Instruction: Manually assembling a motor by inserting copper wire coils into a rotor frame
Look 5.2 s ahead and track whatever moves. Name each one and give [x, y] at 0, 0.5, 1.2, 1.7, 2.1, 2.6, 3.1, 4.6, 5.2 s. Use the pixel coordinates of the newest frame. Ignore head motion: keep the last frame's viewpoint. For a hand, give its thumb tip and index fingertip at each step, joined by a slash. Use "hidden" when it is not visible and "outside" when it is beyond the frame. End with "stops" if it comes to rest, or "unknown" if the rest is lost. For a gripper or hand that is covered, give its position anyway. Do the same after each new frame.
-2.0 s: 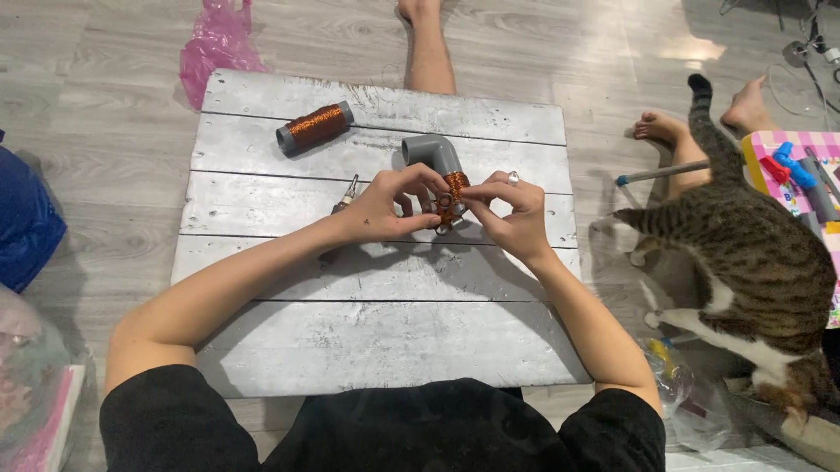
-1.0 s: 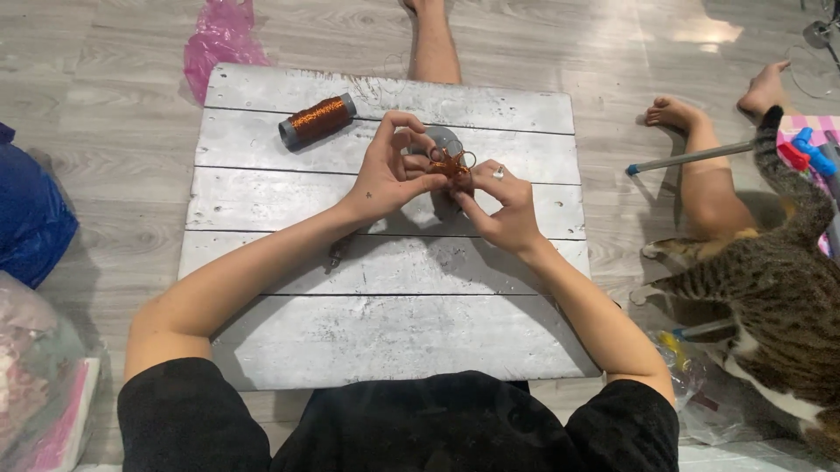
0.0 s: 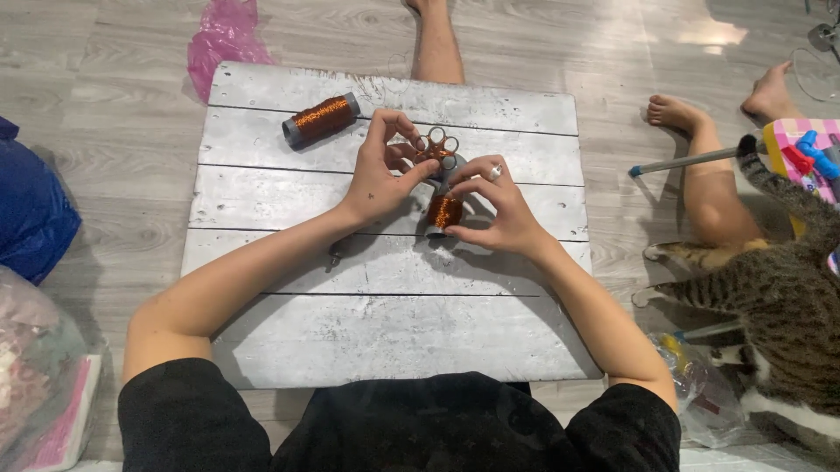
metal ring rotor frame wound with copper wire: [436, 151] [426, 145] [416, 134] [412, 134] [387, 118] [382, 115] [400, 121] [438, 163] [455, 198]
grey elbow pipe with copper wire coil: [448, 198] [455, 197] [476, 183] [485, 173] [503, 171] [522, 171] [535, 170] [501, 174] [501, 174]
left hand: [435, 157]/[410, 127] [425, 150]/[405, 121] [415, 140]/[394, 113] [412, 139]/[394, 114] [385, 125]/[374, 111] [380, 120]/[372, 115] [395, 125]/[388, 119] [432, 172]/[432, 123] [445, 199]/[462, 150]
right hand: [439, 228]/[448, 196] [436, 236]/[436, 192] [461, 199]/[444, 159] [471, 186]/[470, 139] [490, 186]/[497, 132] [525, 193]/[496, 176] [513, 192]/[505, 152] [457, 197]/[462, 202] [482, 169]/[476, 172]

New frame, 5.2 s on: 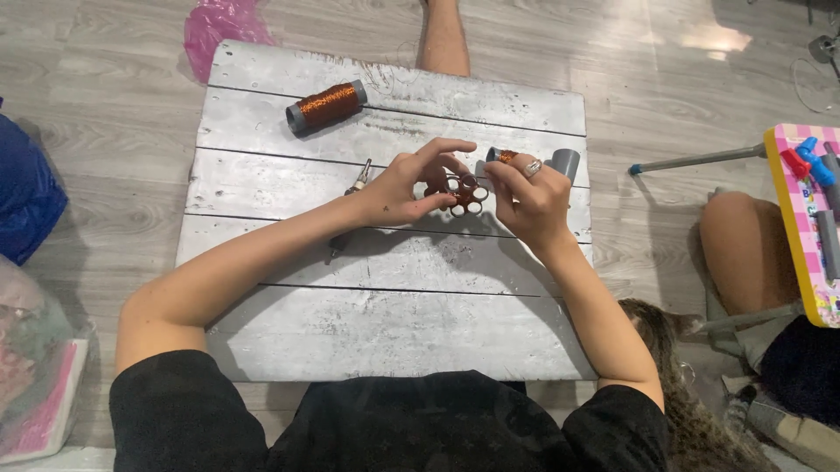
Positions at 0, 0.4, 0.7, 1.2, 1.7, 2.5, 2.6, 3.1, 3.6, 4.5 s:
metal ring rotor frame wound with copper wire: [463, 194] [454, 157] [450, 156] [448, 162] [452, 188] [447, 201] [445, 198] [442, 188] [409, 145] [414, 145]
grey elbow pipe with copper wire coil: [538, 169] [538, 169] [538, 169] [538, 169] [538, 169] [538, 169] [538, 169] [512, 176] [516, 182] [526, 169]
left hand: [453, 195]/[474, 145] [443, 162]/[440, 116] [448, 166]/[430, 131] [442, 170]/[445, 128] [447, 191]/[465, 169] [432, 188]/[463, 203] [431, 185]/[464, 199] [450, 196]/[475, 158] [413, 132]/[430, 116] [420, 140]/[428, 121]
right hand: [492, 165]/[486, 169] [461, 184]/[459, 192] [453, 196]/[449, 195] [467, 197]/[461, 198] [473, 176]/[468, 176] [466, 197]/[472, 195] [467, 192]/[475, 190] [470, 189]/[474, 158] [476, 198]/[477, 163] [494, 190]/[485, 151]

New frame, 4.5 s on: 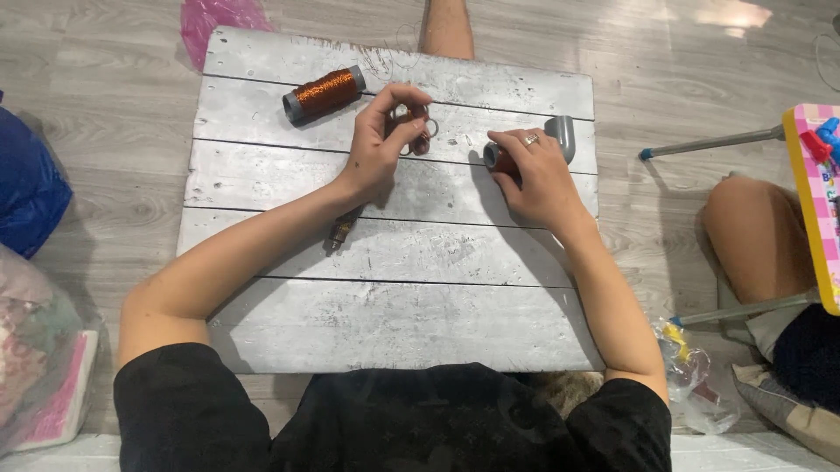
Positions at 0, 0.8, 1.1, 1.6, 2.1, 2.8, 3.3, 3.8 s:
metal ring rotor frame wound with copper wire: [415, 130] [451, 168] [460, 166] [448, 140] [463, 184] [455, 145] [446, 136] [461, 176]
left hand: [421, 125]/[429, 105] [451, 159]/[467, 139] [453, 167]/[467, 124] [452, 150]/[450, 105] [455, 188]/[477, 124] [444, 156]/[429, 109] [444, 149]/[423, 113] [453, 176]/[465, 129]
right hand: [499, 176]/[490, 135] [473, 162]/[461, 160] [475, 165]/[459, 158] [461, 176]/[451, 178] [481, 159]/[477, 157] [464, 184]/[458, 176] [457, 199]/[447, 185] [485, 165]/[477, 164]

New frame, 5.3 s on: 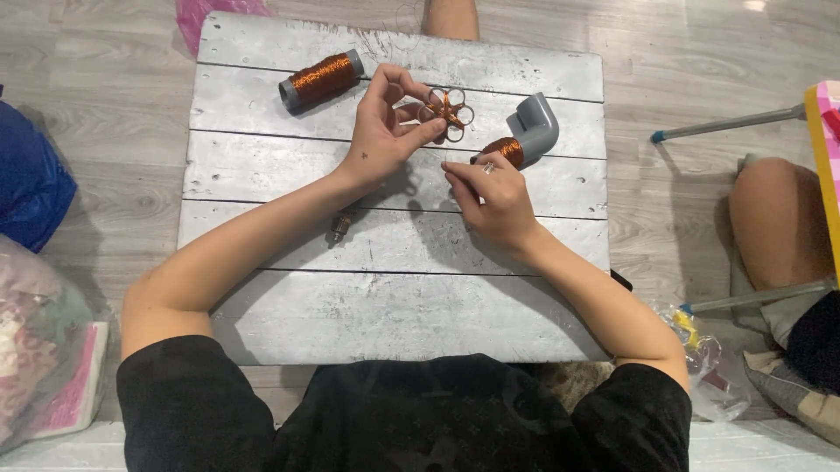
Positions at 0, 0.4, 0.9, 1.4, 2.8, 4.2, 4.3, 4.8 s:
metal ring rotor frame wound with copper wire: [448, 114] [451, 125] [470, 169] [467, 162] [468, 164] [449, 121] [447, 116] [393, 96]
left hand: [438, 128]/[411, 93] [450, 141]/[432, 104] [458, 169]/[469, 134] [453, 165]/[456, 125] [458, 168]/[478, 123] [443, 134]/[447, 92] [442, 128]/[443, 89] [392, 110]/[387, 64]
right hand: [451, 179]/[445, 167] [466, 180]/[460, 177] [500, 149]/[490, 144] [503, 144]/[491, 142] [489, 157]/[482, 154] [449, 193]/[448, 147] [450, 192]/[449, 141] [504, 174]/[494, 155]

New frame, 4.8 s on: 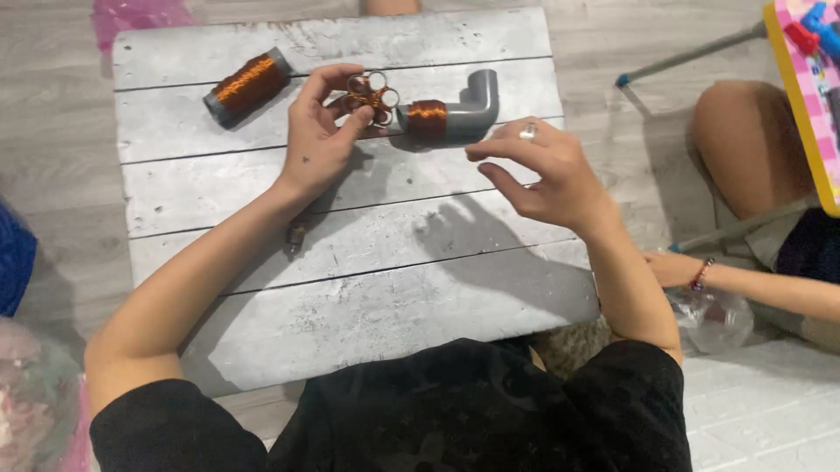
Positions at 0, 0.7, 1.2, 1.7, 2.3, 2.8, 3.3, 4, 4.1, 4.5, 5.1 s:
metal ring rotor frame wound with copper wire: [371, 100] [137, 76] [200, 72] [375, 102] [366, 90] [395, 127] [395, 125] [419, 171] [424, 177] [428, 178] [419, 159]
grey elbow pipe with copper wire coil: [453, 119] [453, 119] [453, 119] [453, 119] [489, 160] [478, 171] stops
left hand: [372, 113]/[362, 68] [149, 90]/[91, 41] [210, 91]/[168, 39] [376, 107]/[364, 61] [368, 103]/[355, 64] [399, 136]/[391, 93] [395, 133]/[386, 93] [422, 179]/[433, 145] [422, 193]/[436, 153] [421, 198]/[429, 155] [416, 176]/[413, 135]
right hand: [484, 172]/[472, 154] [581, 64]/[575, 37] [622, 128]/[609, 138] [427, 186]/[399, 110] [483, 183]/[468, 145] [417, 200]/[410, 145] [419, 198]/[396, 193] [459, 168]/[444, 166] [464, 164]/[448, 162] [474, 152]/[459, 146] [440, 172]/[432, 178]

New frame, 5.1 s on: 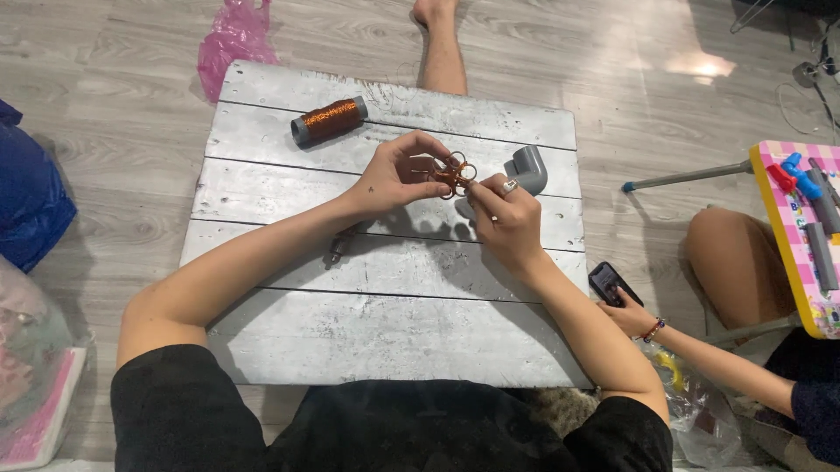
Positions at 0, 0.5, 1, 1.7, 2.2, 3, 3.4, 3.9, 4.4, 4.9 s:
metal ring rotor frame wound with copper wire: [454, 176] [448, 175] [443, 171] [437, 157] [443, 168] [448, 187] [445, 194] [444, 195] [450, 219] [445, 217]
left hand: [450, 190]/[450, 155] [451, 185]/[455, 158] [445, 179]/[453, 142] [444, 167]/[427, 152] [451, 180]/[438, 163] [455, 202]/[465, 158] [452, 214]/[463, 178] [443, 202]/[462, 179] [452, 215]/[470, 202] [444, 232]/[444, 196]
right hand: [472, 187]/[464, 192] [468, 191]/[463, 190] [474, 187]/[466, 184] [446, 202]/[439, 200] [454, 203]/[447, 202] [492, 171]/[483, 172] [490, 172]/[481, 171] [494, 172]/[486, 172] [479, 179]/[468, 177] [472, 182]/[464, 179]

